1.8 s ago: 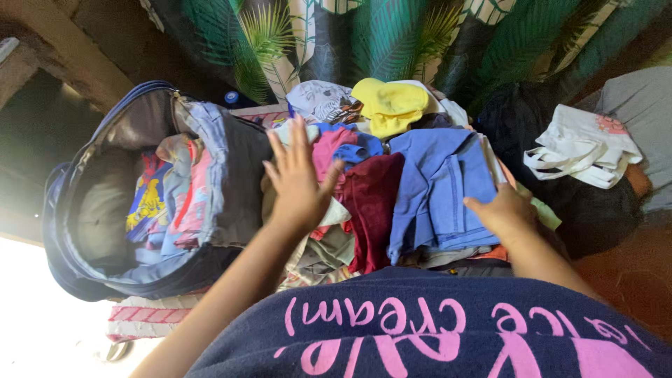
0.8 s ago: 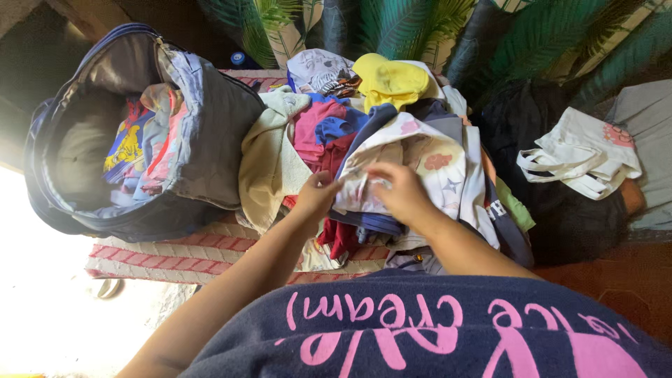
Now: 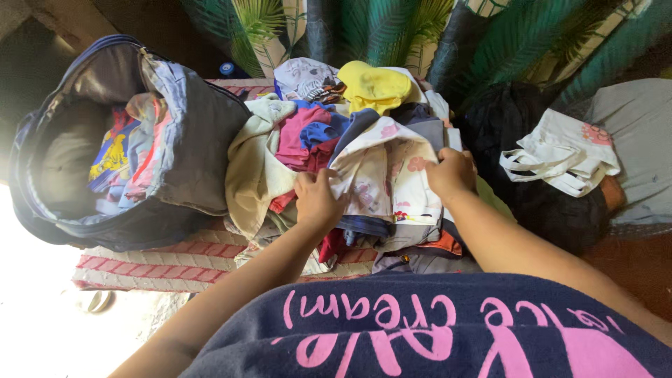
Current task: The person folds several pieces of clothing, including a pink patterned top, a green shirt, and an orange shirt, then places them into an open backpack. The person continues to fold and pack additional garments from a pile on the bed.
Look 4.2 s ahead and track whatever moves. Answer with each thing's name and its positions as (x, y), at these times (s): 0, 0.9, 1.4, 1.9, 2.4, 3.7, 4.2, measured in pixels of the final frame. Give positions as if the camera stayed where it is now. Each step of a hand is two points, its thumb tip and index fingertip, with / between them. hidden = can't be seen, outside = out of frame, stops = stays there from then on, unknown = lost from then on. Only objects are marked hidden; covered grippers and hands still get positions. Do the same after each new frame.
light green shirt: (494, 200) (494, 200) (397, 189) (400, 107) (302, 144) (398, 141) (392, 142)
orange shirt: (445, 244) (412, 134) (356, 198) stops
bunch of white and navy clothes: (452, 152) (367, 156) (363, 136) (301, 195) stops
left hand: (348, 197)/(333, 175) (398, 187)/(408, 167) (369, 196)/(378, 170) (369, 97)/(365, 77) (379, 98)/(369, 59) (266, 76)/(266, 65) (310, 123)/(305, 126)
right hand: (425, 164)/(439, 157) (347, 210)/(348, 185) (401, 193)/(410, 194) (443, 101)/(451, 82) (394, 48)/(378, 45) (506, 76)/(490, 92) (507, 104)/(490, 110)

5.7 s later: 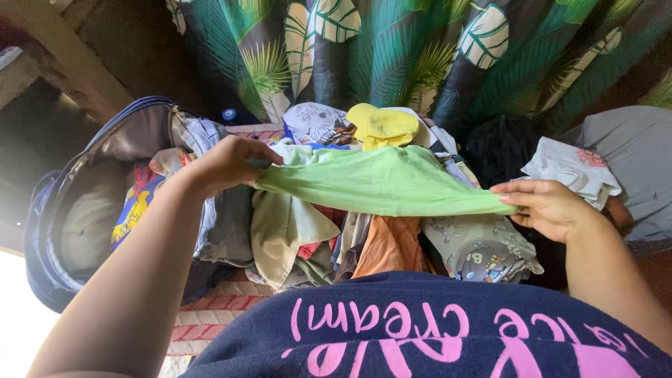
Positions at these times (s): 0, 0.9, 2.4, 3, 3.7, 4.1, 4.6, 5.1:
light green shirt: (383, 183) (377, 128) (360, 153) (367, 132) (350, 60) (333, 199) (331, 189) (323, 189)
left hand: (259, 178)/(277, 163) (206, 40)/(188, 18) (361, 88)/(362, 72) (332, 147)/(326, 118) (255, 57)/(261, 41) (286, 249)/(284, 242) (286, 182)/(285, 184) (282, 219)/(282, 204)
right hand: (505, 198)/(495, 191) (589, 29)/(580, 28) (376, 101)/(375, 97) (386, 62)/(386, 49) (420, 53)/(422, 30) (392, 229)/(387, 218) (376, 178)/(380, 158) (367, 219)/(358, 197)

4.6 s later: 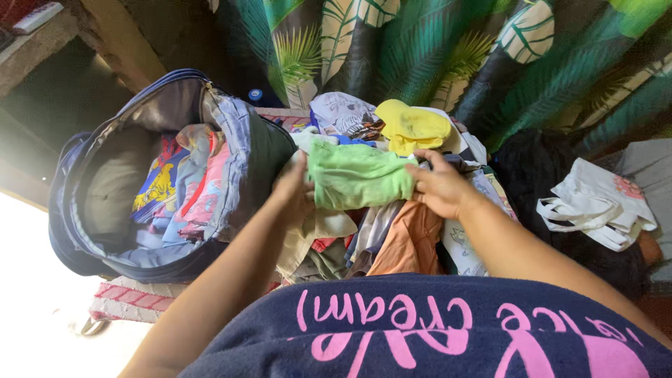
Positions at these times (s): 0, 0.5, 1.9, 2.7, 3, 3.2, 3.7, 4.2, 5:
light green shirt: (359, 176) (352, 174) (346, 189) (345, 181) (339, 182) (342, 187) (329, 205) (170, 198) (111, 181)
left hand: (315, 164)/(313, 167) (307, 201)/(310, 186) (312, 220)/(309, 207) (322, 206)/(326, 191) (320, 183)/(307, 162) (324, 182)/(301, 180) (329, 180)/(323, 172) (230, 174)/(210, 141) (211, 181)/(193, 142)
right hand: (408, 171)/(413, 150) (393, 211)/(387, 188) (398, 201)/(389, 193) (362, 210)/(361, 185) (359, 187)/(359, 179) (355, 185)/(346, 169) (340, 195)/(327, 174) (301, 199)/(304, 171) (257, 173)/(268, 158)

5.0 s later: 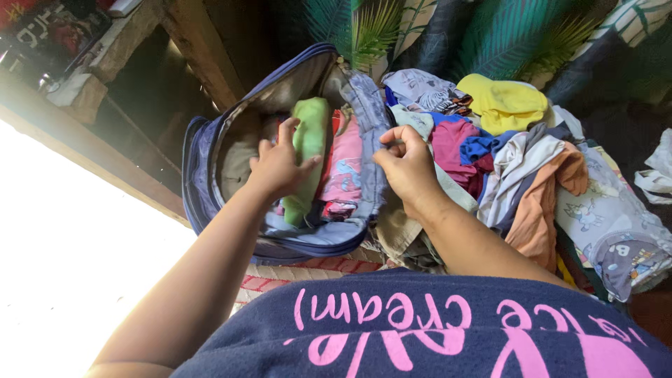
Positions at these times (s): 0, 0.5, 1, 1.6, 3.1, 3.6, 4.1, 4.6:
light green shirt: (306, 158) (304, 158) (300, 165) (353, 154) stops
orange shirt: (541, 205) (541, 205) (541, 205) (534, 216) (560, 134) (528, 170) (511, 183) (508, 177)
left hand: (318, 164)/(298, 125) (333, 162)/(309, 123) (329, 165)/(307, 125) (423, 148)/(437, 111) (439, 79)/(427, 75) (401, 162)/(398, 151) (390, 175)/(383, 163) (414, 200)/(415, 189)
right hand: (374, 154)/(383, 139) (381, 184)/(375, 151) (377, 182)/(378, 146) (510, 225)/(526, 222) (614, 125)/(613, 125) (598, 201)/(605, 195) (556, 239)/(545, 211) (602, 200)/(590, 196)

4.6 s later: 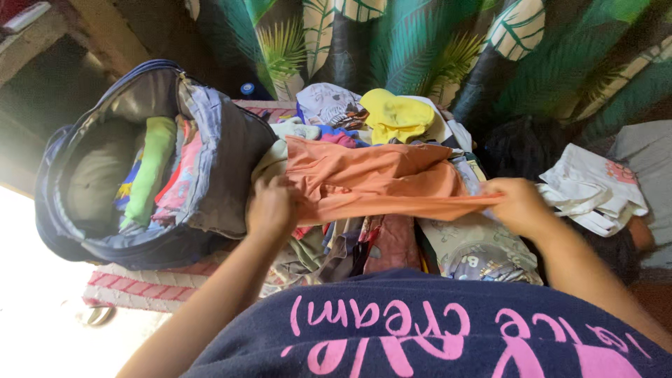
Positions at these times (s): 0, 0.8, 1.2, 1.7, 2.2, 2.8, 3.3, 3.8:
orange shirt: (373, 184) (385, 182) (385, 179) (413, 43) (385, 192) (405, 169) (402, 164) (396, 172)
left hand: (299, 207)/(302, 196) (309, 192)/(300, 191) (281, 155)/(281, 154) outside (269, 242)/(274, 230) (284, 121)/(301, 134) (295, 142)/(291, 110) (317, 168)/(294, 176)
right hand: (494, 206)/(484, 201) (473, 188)/(492, 158) (497, 174)/(503, 149) (585, 9)/(600, 1) (503, 245)/(496, 233) (517, 173)/(491, 168) (503, 171)/(516, 139) (489, 180)/(508, 159)

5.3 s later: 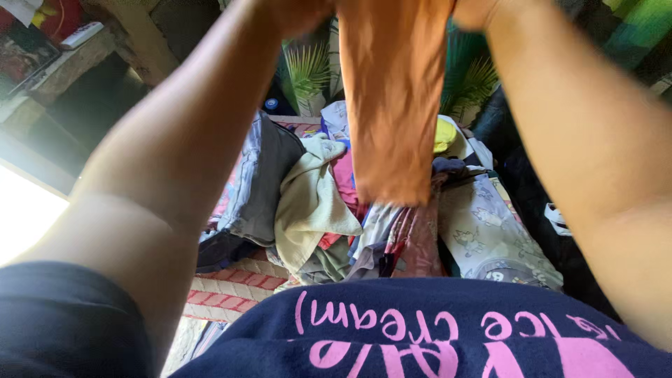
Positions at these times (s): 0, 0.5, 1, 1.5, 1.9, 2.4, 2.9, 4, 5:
orange shirt: (393, 94) (377, 148) (355, 206) (350, 180) (349, 172) (338, 197) (339, 213) (399, 114) (370, 189)
left hand: (333, 41)/(339, 46) (322, 181)/(328, 180) (328, 243)/(337, 255) (320, 169)/(331, 174) (321, 162)/(290, 156) (301, 211)/(323, 212) (292, 253)/(305, 264) (288, 140)/(281, 129) (371, 194)/(368, 187)
right hand: outside (410, 181)/(388, 159) (390, 253)/(375, 236) (379, 192)/(377, 159) (375, 170)/(373, 134) (340, 245)/(314, 226) (366, 136)/(374, 142) (536, 102)/(522, 75) (436, 172)/(444, 157)

